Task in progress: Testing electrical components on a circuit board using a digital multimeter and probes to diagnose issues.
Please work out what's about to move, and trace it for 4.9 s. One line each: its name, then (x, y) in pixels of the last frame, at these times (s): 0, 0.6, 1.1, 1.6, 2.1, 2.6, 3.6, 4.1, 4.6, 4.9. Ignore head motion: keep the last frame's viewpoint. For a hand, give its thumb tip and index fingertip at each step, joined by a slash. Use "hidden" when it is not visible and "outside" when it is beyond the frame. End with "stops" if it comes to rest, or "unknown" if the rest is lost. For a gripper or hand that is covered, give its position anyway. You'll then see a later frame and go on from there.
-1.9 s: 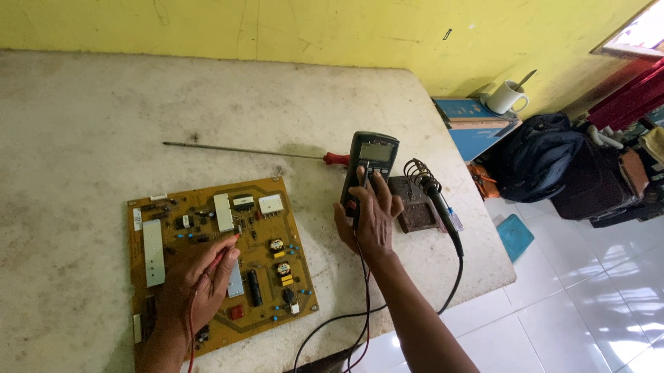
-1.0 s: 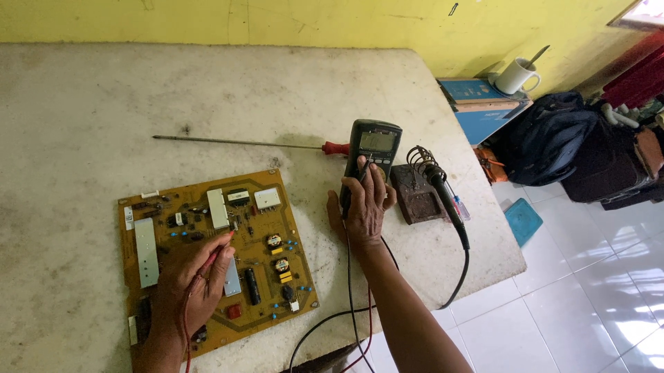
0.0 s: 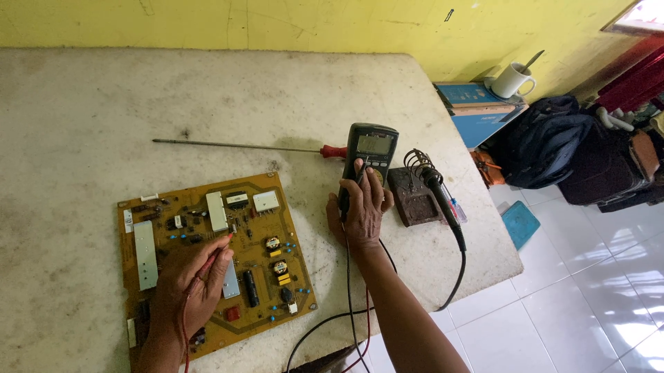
black multimeter probe: (360, 176) (359, 177) (346, 202) (277, 261) (274, 261) (275, 257) (300, 235) (294, 235) stops
left hand: (226, 256)/(230, 240) (224, 257)/(227, 239) (221, 259)/(224, 241) (219, 264)/(225, 247) (220, 265)/(227, 249) (218, 267)/(221, 247) (213, 250)/(220, 248) (221, 252)/(222, 250) stops
right hand: (334, 196)/(342, 185) (335, 196)/(342, 185) (333, 208)/(333, 190) (254, 257)/(254, 248) (251, 258)/(251, 248) (255, 254)/(258, 244) (276, 237)/(288, 232) stops

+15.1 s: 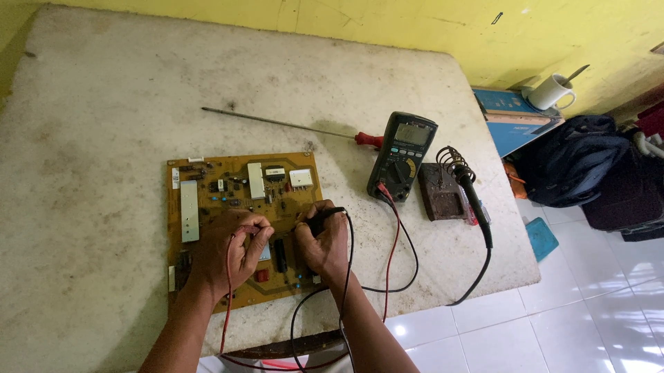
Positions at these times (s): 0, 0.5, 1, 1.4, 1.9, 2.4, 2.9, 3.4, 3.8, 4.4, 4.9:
red multimeter probe: (252, 229) (251, 229) (263, 192) (270, 192) stops
black multimeter probe: (322, 216) (322, 215) (347, 188) (341, 188) stops
left hand: (266, 218)/(266, 237) (267, 223)/(265, 233) (276, 186)/(277, 190) (284, 186)/(285, 187) (287, 189)/(286, 189) stops
right hand: (307, 223)/(313, 217) (305, 220)/(313, 217) (331, 192)/(340, 186) (317, 192)/(326, 188) stops

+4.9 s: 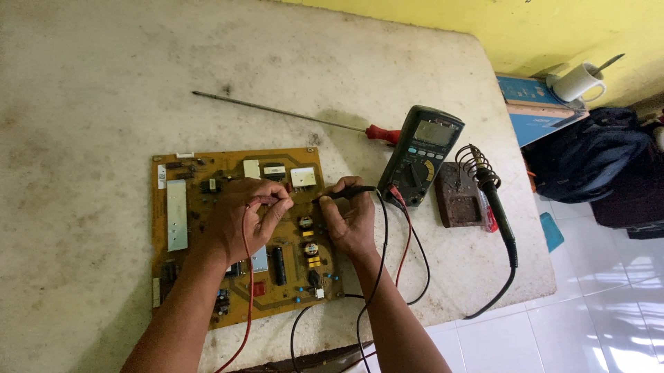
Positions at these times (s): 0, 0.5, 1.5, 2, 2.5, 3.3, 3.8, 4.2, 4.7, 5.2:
red multimeter probe: (270, 199) (269, 201) (274, 236) (280, 248) (280, 249) (279, 250) (297, 305) (298, 298) (298, 293) (297, 292)
black multimeter probe: (348, 192) (349, 192) (369, 233) (361, 230) (360, 229) (371, 240) (368, 264) stops
left hand: (290, 197)/(288, 196) (290, 199)/(289, 202) (294, 233)/(291, 236) (299, 246)/(296, 241) (300, 245)/(297, 243) (297, 247)/(294, 248) (315, 305)/(313, 299) (319, 297)/(315, 293) stops
right hand: (323, 197)/(335, 191) (322, 197)/(333, 193) (342, 234)/(354, 230) (335, 235)/(345, 230) (335, 236)/(347, 230) (345, 244)/(356, 238) (346, 275)/(355, 265) (341, 276)/(352, 269) stops

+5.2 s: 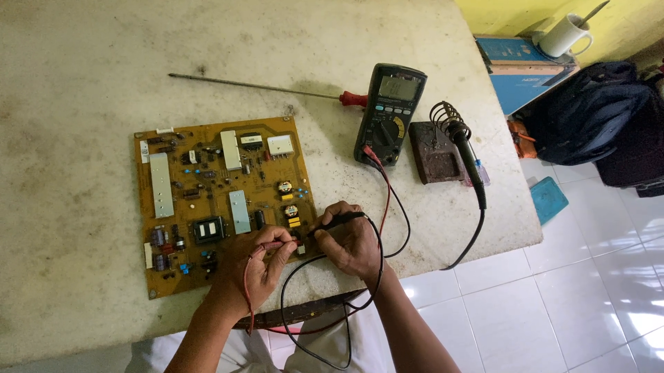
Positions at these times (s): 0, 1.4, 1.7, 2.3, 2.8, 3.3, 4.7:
red multimeter probe: (275, 245) (275, 244) (275, 242) (279, 242) (278, 243) (278, 242) (204, 262)
black multimeter probe: (338, 220) (342, 220) (342, 222) (341, 221) (340, 221) (340, 221) (351, 209)
left hand: (293, 243)/(291, 246) (293, 244)/(291, 246) (294, 240)/(289, 243) (296, 241)/(293, 242) (295, 241)/(292, 244) (294, 241)/(291, 244) (216, 257)/(217, 254)
right hand: (318, 232)/(324, 225) (322, 231)/(328, 224) (324, 236)/(328, 229) (322, 236)/(327, 230) (323, 239)/(326, 230) (322, 236)/(325, 229) (328, 213)/(340, 206)

